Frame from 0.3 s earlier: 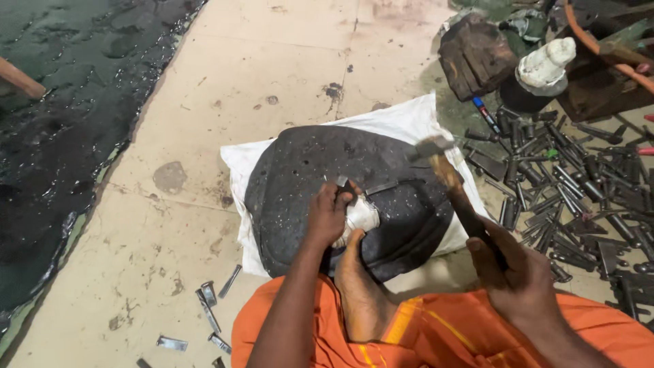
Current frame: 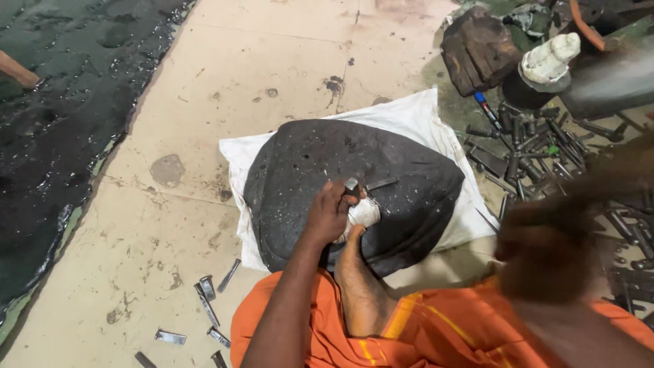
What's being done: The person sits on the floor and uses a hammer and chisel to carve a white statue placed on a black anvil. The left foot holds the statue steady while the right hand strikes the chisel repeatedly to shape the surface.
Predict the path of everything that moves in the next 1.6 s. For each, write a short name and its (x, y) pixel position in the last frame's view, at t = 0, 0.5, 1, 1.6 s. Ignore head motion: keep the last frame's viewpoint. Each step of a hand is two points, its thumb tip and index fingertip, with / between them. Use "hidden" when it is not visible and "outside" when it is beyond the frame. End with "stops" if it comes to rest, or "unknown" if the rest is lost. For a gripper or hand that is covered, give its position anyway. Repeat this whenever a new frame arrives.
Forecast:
wooden-handled hammer: (603, 143) (413, 213) (463, 219) (441, 215)
steel chisel: (350, 188) (355, 196) (360, 209) (337, 203)
left hand: (349, 199)/(352, 185) (353, 204)/(357, 192) (349, 214)/(360, 199) (332, 208)/(342, 194)
right hand: (490, 226)/(487, 188) (449, 250)/(450, 224) (467, 274)/(459, 245) (452, 262)/(456, 247)

